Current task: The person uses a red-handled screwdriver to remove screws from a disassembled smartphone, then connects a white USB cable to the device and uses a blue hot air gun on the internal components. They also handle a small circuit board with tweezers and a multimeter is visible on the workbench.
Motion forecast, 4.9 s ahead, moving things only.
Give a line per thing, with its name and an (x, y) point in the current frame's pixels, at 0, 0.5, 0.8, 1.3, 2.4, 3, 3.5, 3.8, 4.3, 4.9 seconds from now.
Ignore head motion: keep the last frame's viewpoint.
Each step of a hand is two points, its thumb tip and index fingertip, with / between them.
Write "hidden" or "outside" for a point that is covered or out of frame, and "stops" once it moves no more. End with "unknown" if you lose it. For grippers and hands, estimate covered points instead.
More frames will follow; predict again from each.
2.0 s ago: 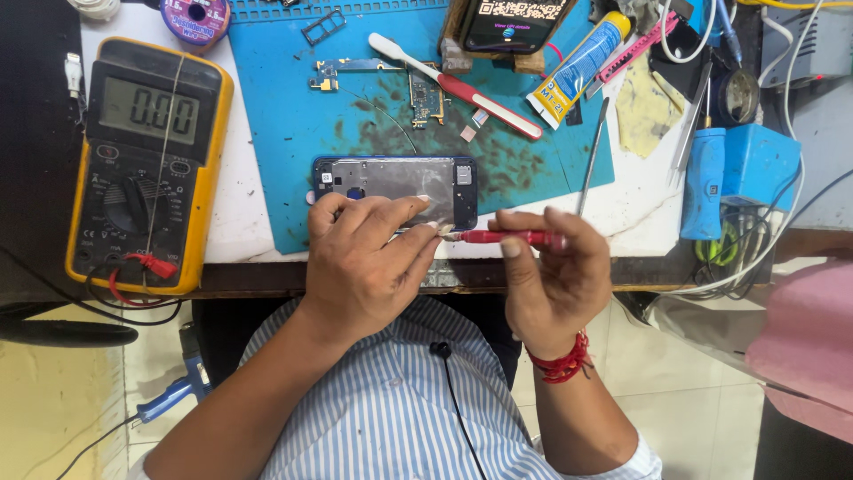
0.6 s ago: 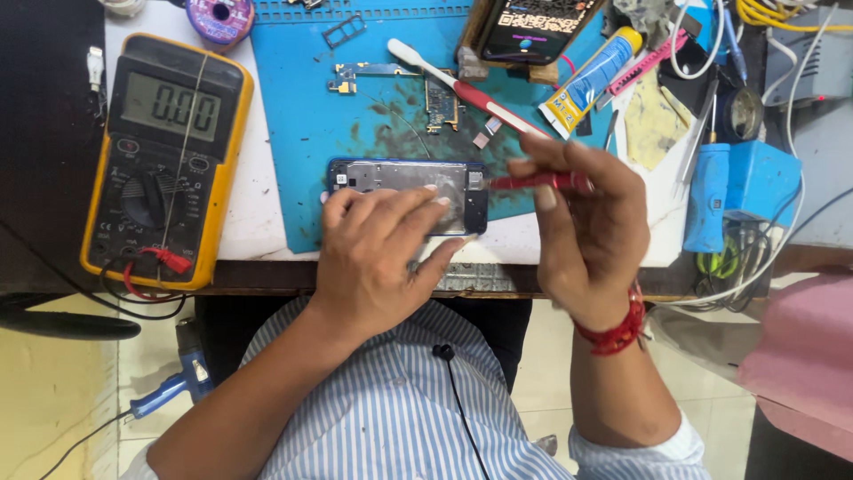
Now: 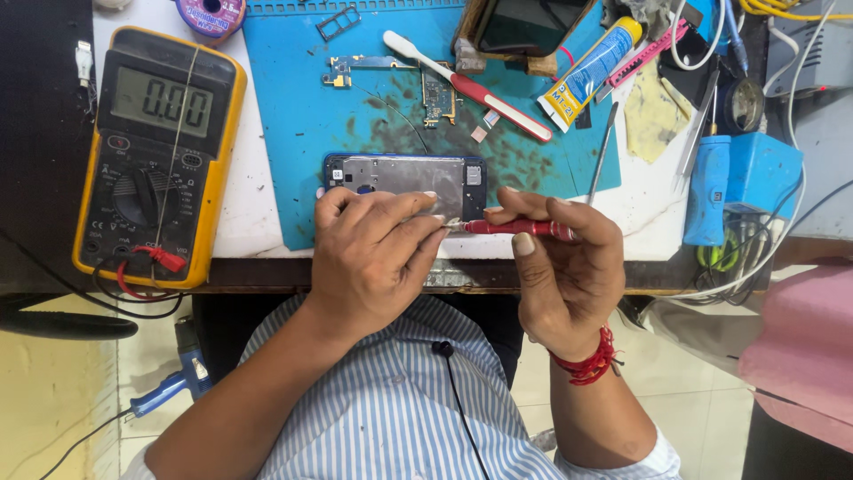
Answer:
red-handled screwdriver: (513, 228) (527, 193) (533, 157) (518, 148) (520, 137) (517, 136) (425, 110) (296, 78) (435, 134) (460, 191)
left hand: (438, 233)/(437, 221) (455, 241)/(440, 208) (455, 243)/(443, 215) (457, 245)/(447, 215) (460, 261)/(456, 224) (461, 258)/(456, 224) (460, 264)/(456, 226) (434, 294)/(429, 274) (352, 219)/(324, 183) (383, 229)/(379, 210)
right hand: (522, 240)/(552, 208) (543, 203)/(573, 167) (545, 162)/(566, 127) (518, 149)/(533, 115) (508, 146)/(539, 138) (505, 143)/(550, 134) (403, 137)/(415, 108) (283, 105)/(282, 48) (435, 137)/(464, 79) (476, 187)/(504, 141)

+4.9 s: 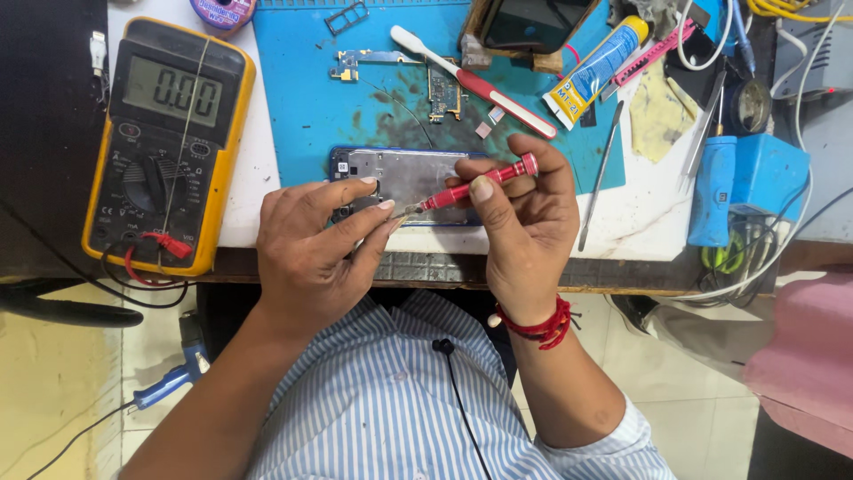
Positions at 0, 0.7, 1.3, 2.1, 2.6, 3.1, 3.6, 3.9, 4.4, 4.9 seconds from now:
red-handled screwdriver: (464, 191) (432, 159) (363, 130) hidden hidden hidden (336, 2) stops
left hand: (387, 227)/(385, 207) (387, 222)/(329, 186) (414, 249)/(402, 235) (411, 248)/(398, 241) (407, 245)/(395, 240) (409, 250)/(398, 241) (410, 252)/(402, 239) (405, 252)/(397, 239) (402, 250)/(396, 241) (396, 248)/(393, 242)
right hand: (481, 186)/(509, 141) (437, 174)/(465, 108) (362, 139)/(350, 92) (343, 138)/(393, 127) (345, 138)/(352, 123) (339, 136)/(365, 117) (487, 261)/(496, 251) (531, 311)/(531, 303) (667, 299)/(674, 286) (670, 292)/(669, 295)

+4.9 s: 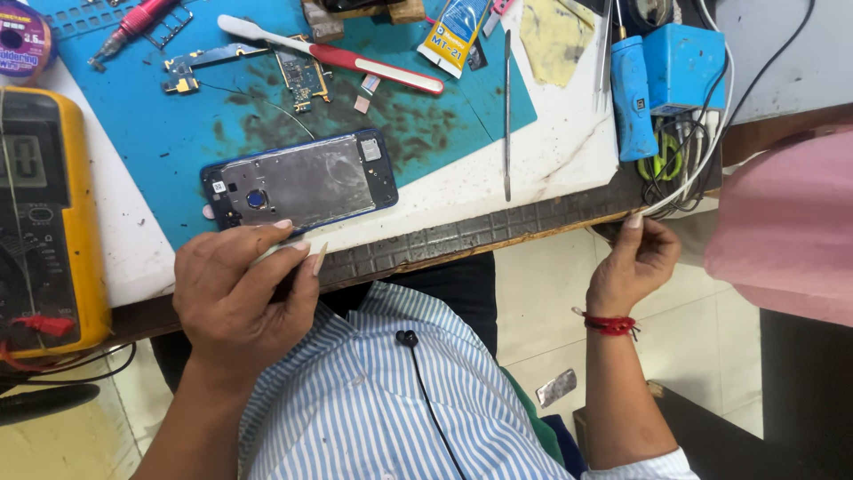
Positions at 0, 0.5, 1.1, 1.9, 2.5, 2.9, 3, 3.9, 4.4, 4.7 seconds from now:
white USB cable: (680, 191) (682, 195) (677, 221) (574, 282) (517, 259) (510, 283) (491, 263) (416, 165) stops
left hand: (309, 254)/(299, 250) (315, 258)/(305, 252) (582, 266)/(587, 197) (358, 400)/(347, 397) (452, 455)/(465, 431) (464, 423)/(477, 415) (470, 412)/(495, 400) (292, 247)/(199, 192) (292, 244)/(205, 189) (296, 244)/(209, 191)
right hand: (638, 220)/(639, 224) (687, 207)/(699, 210) (697, 197)/(708, 186) (810, 142)/(799, 166) (602, 272)/(571, 252) (583, 145)/(563, 79) (579, 86)/(557, 53) (452, 177)/(429, 156) (455, 177)/(424, 153) (445, 171)/(426, 156)

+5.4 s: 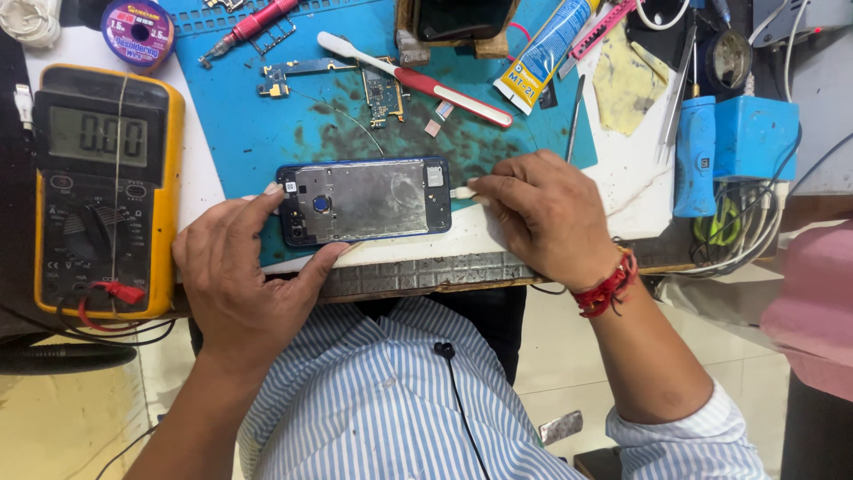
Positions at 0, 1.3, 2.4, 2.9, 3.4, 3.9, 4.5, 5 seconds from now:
disassembled blue smartphone: (364, 201) (365, 198) (384, 193) (384, 190) (385, 193) stops
white USB cable: (465, 193) (462, 192) (544, 202) stops
blue-handled tool with metal tip: (694, 147) (694, 147) (695, 140) (707, 167) (578, 266) (504, 257) (471, 258) (441, 271)
left hand: (344, 247)/(275, 195) (343, 244)/(277, 192) (369, 250)/(297, 161) (357, 246)/(318, 180) (360, 248)/(319, 185) (364, 255)/(324, 193) stops
right hand: (493, 199)/(481, 183) (496, 207)/(473, 181) (680, 175)/(724, 155) (718, 201)/(738, 180) (586, 274)/(559, 239) (493, 268)/(523, 232) (468, 268)/(494, 233) (440, 283)/(466, 244)

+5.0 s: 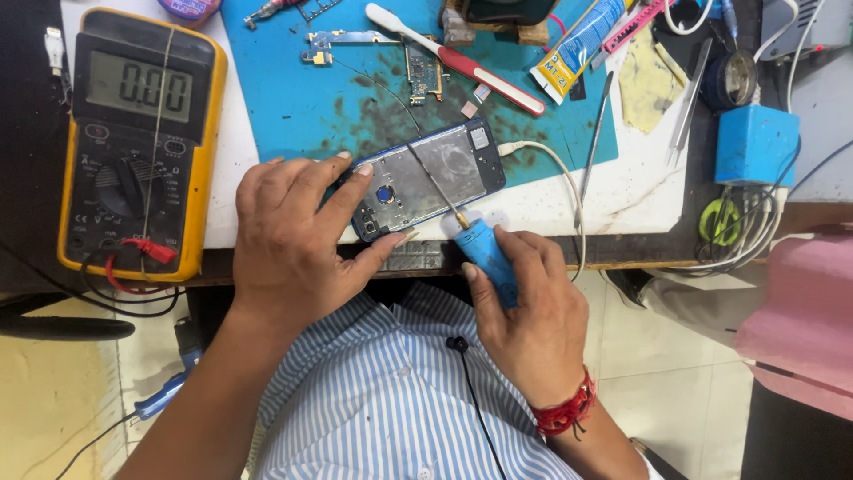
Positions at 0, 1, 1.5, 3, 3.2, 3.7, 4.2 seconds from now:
blue-handled tool with metal tip: (485, 253) (439, 266) (439, 268) (444, 271) (442, 268) (446, 272) (455, 254)
left hand: (397, 240)/(360, 168) (399, 248)/(320, 152) (396, 255)/(315, 146) (393, 256)/(308, 144) (394, 255)/(305, 142) stops
right hand: (473, 269)/(501, 231) (432, 287)/(452, 239) (433, 289)/(451, 240) (440, 292)/(457, 243) (439, 289)/(451, 247) (447, 283)/(446, 245) (450, 275)/(468, 231)

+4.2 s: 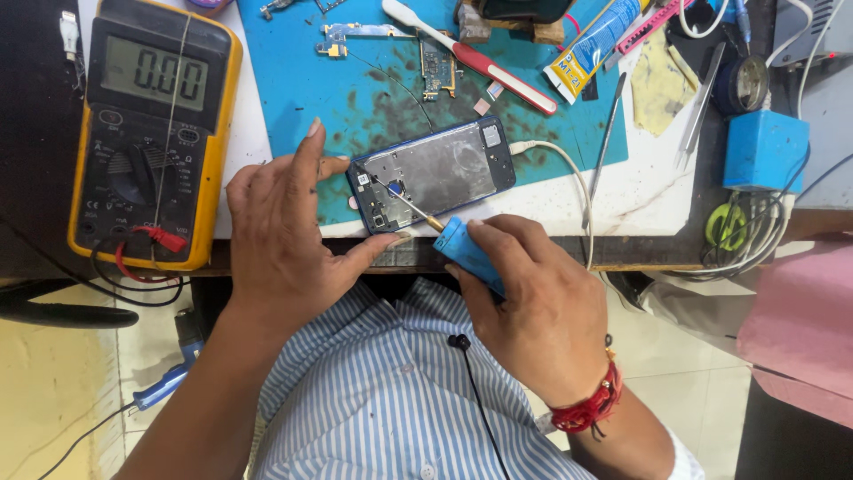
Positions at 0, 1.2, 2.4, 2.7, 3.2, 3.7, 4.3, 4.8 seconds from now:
blue-handled tool with metal tip: (465, 249) (464, 251) (480, 289) (475, 284) (481, 295) (486, 299) (542, 290) (547, 284)
right hand: (457, 271)/(477, 227) (459, 278)/(472, 233) (481, 315)/(489, 268) (475, 310)/(484, 264) (483, 320)/(489, 273) (485, 323)/(490, 278) (531, 308)/(551, 270) (532, 295)/(562, 265)

